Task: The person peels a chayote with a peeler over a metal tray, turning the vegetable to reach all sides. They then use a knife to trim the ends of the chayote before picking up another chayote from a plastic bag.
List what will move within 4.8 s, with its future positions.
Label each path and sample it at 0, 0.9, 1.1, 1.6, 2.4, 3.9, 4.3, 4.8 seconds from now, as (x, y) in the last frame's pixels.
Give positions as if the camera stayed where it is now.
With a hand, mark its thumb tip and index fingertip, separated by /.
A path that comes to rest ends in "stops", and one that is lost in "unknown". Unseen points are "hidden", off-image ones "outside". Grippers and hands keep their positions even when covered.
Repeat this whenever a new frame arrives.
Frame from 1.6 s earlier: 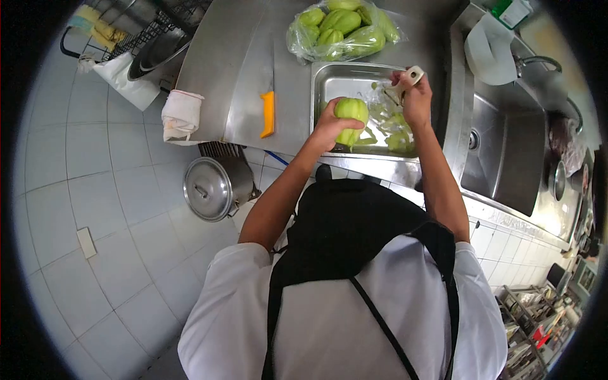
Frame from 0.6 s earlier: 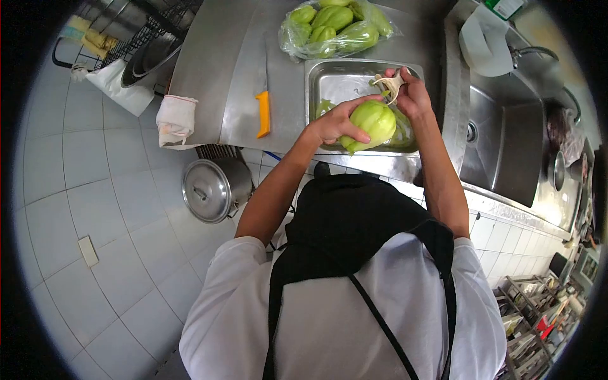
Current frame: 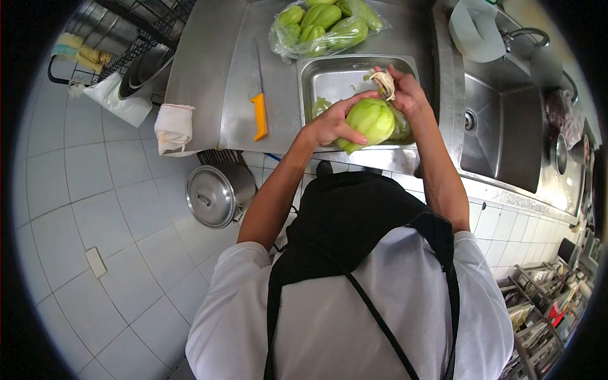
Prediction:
pale green peeled chayote: (369, 123) (355, 108) (360, 111) (358, 115) (359, 108) (359, 104) (365, 116) (358, 125)
white vegetable peeler: (383, 83) (384, 81) (379, 82) (387, 77) (386, 105) (388, 100) (385, 94) (389, 78)
left hand: (365, 142)/(380, 96) (363, 119)/(356, 88) (367, 121)/(361, 89) (359, 135)/(346, 86) (357, 93)/(346, 77) (362, 106)/(363, 90) (378, 125)/(365, 97) (365, 132)/(357, 108)
right hand: (390, 65)/(378, 68) (394, 56)/(391, 58) (387, 57)/(385, 58) (382, 66)/(389, 65) (374, 90)/(378, 89) (383, 85)/(377, 78) (392, 63)/(389, 67) (385, 57)/(390, 58)

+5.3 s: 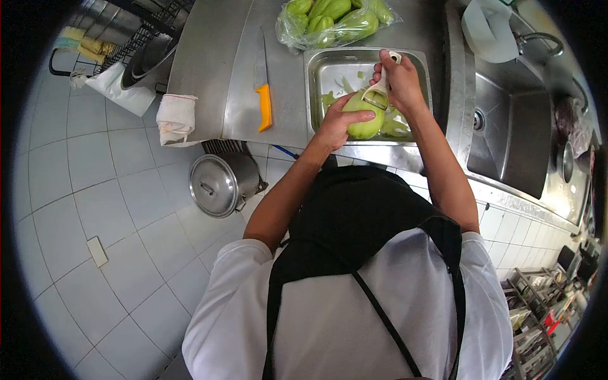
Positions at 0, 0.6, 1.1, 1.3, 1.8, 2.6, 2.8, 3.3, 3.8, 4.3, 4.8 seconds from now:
pale green peeled chayote: (364, 115) (361, 116) (354, 108) (352, 101) (363, 108) (359, 113) (351, 108) (354, 97) (363, 86) (372, 89) (370, 96)
white vegetable peeler: (381, 83) (382, 64) (398, 62) (402, 74) (392, 76) (406, 64) (381, 73) (419, 67) (399, 105) (404, 110) (406, 111)
left hand: (373, 116)/(371, 97) (367, 121)/(366, 102) (346, 100)/(356, 96) (337, 91)/(356, 88) (358, 101)/(366, 91) (348, 108)/(362, 102) (335, 98)/(361, 99) (333, 87)/(361, 86) (349, 72)/(365, 72) (359, 67)/(365, 79) (359, 70)/(377, 82)
right hand: (382, 50)/(382, 54) (375, 47)/(383, 47) (386, 51)/(394, 42) (397, 49)/(399, 48) (402, 44)/(401, 47) (402, 46)/(407, 47) (371, 64)/(374, 57) (419, 42)/(420, 40) (379, 68)/(378, 74) (389, 72)/(382, 81) (384, 70)/(382, 90)

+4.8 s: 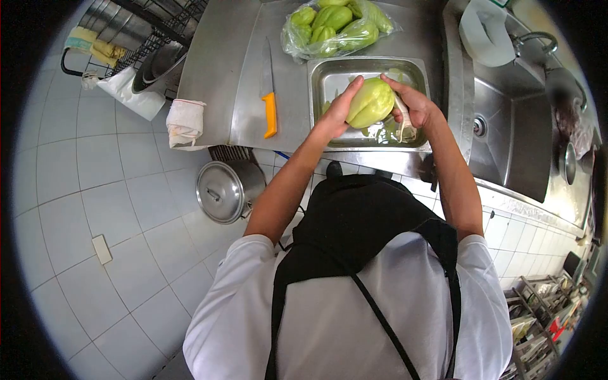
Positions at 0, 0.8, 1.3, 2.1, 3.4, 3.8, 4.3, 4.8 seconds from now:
pale green peeled chayote: (370, 103) (365, 102) (360, 100) (360, 109) (356, 101) (366, 114) (351, 105) (363, 106)
white vegetable peeler: (405, 116) (409, 112) (380, 98) (380, 90) (372, 94) (391, 81) (388, 80) (377, 83)
left hand: (358, 77)/(376, 89) (354, 82)/(373, 83) (342, 80)/(365, 81) (350, 92)/(367, 93) (339, 84)/(358, 82) (349, 94)/(368, 92) (335, 87)/(352, 86) (359, 102)/(367, 92)
right hand: (382, 77)/(381, 96) (391, 69)/(387, 86) (395, 57)/(384, 64) (390, 52)/(388, 61) (387, 59)/(385, 61) (398, 52)/(403, 55) (391, 62)/(392, 61) (379, 44)/(381, 47)

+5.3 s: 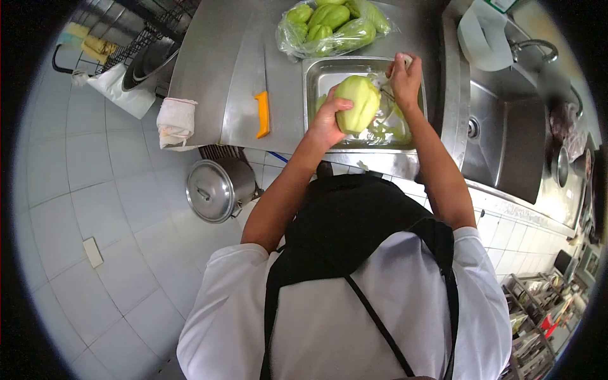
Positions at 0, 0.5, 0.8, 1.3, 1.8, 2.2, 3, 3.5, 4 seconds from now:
pale green peeled chayote: (356, 104) (362, 102) (362, 105) (351, 112) (352, 111) (368, 115) (355, 116) (369, 120) (354, 114)
white vegetable peeler: (395, 79) (391, 77) (388, 82) (382, 74) (392, 78) (385, 87) (395, 75) (388, 81) (390, 77)
left hand: (351, 105)/(358, 83) (348, 94)/(366, 87) (354, 97)/(369, 92) (346, 116)/(360, 100) (346, 109)/(359, 95) (373, 120)/(368, 95) (355, 121)/(355, 97) (377, 133)/(370, 99) (365, 133)/(350, 95)
right hand: (395, 55)/(400, 55) (403, 42)/(400, 42) (401, 46)/(400, 47) (392, 44)/(394, 47) (406, 47)/(405, 47) (392, 50)/(392, 50) (396, 49)/(399, 45) (392, 44)/(391, 45) (388, 72)/(390, 64)

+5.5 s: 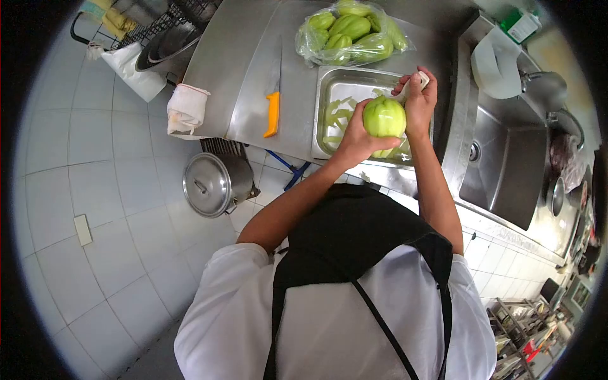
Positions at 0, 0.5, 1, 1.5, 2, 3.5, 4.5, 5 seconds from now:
pale green peeled chayote: (384, 122) (385, 120) (382, 124) (378, 128) (367, 125) (375, 128) (376, 137) (358, 117)
white vegetable peeler: (408, 89) (409, 92) (395, 104) (390, 104) (398, 95) (390, 103) (408, 99) (414, 105)
left hand: (397, 142)/(380, 102) (396, 140)/(384, 100) (386, 144)/(369, 104) (383, 147)/(368, 110) (374, 145)/(363, 105) (379, 148)/(367, 110) (382, 159)/(379, 118) (348, 100)/(364, 104)
right hand: (414, 74)/(416, 67) (417, 76)/(419, 71) (407, 73)/(406, 72) (400, 74)/(402, 77) (393, 86)/(399, 84) (399, 75)/(400, 77) (407, 81)/(410, 83) (413, 86)/(417, 81)

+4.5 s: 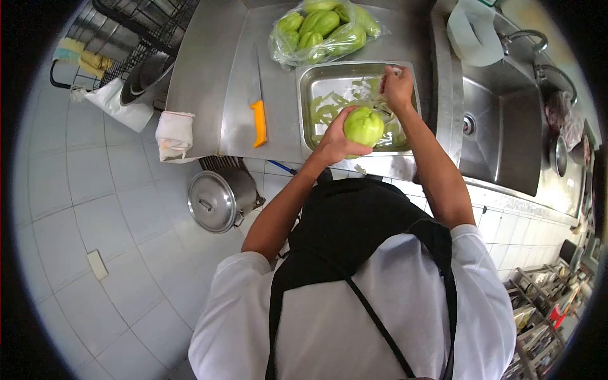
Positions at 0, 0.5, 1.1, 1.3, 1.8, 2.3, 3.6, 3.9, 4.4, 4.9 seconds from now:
pale green peeled chayote: (363, 128) (342, 111) (351, 114) (348, 114) (266, 76) (254, 38) (269, 12) stops
white vegetable peeler: (389, 84) (396, 89) (384, 132) (376, 116) (395, 123) (399, 130) (387, 105) (390, 116) stops
green unpeeled chayote: (320, 24) (320, 24) (320, 24) (320, 24) (320, 24) (320, 24) outside (232, 38) (216, 130) (218, 145)
left hand: (370, 150)/(361, 109) (328, 97)/(346, 98) (331, 94)/(351, 99) (337, 92)/(347, 97) (241, 68)/(253, 69) (234, 35)/(235, 48) (310, 14)/outside (227, 31)/(222, 31) (192, 135)/(212, 119) (195, 146)/(211, 135)
right hand: (384, 66)/(388, 68) (390, 70)/(394, 64) (358, 95)/(360, 106) (351, 95)/(358, 98) (390, 105)/(396, 93) (392, 115)/(399, 104) (381, 99)/(389, 83) (338, 102)/(339, 93) (253, 132)/(262, 115) (262, 123)/(270, 121)

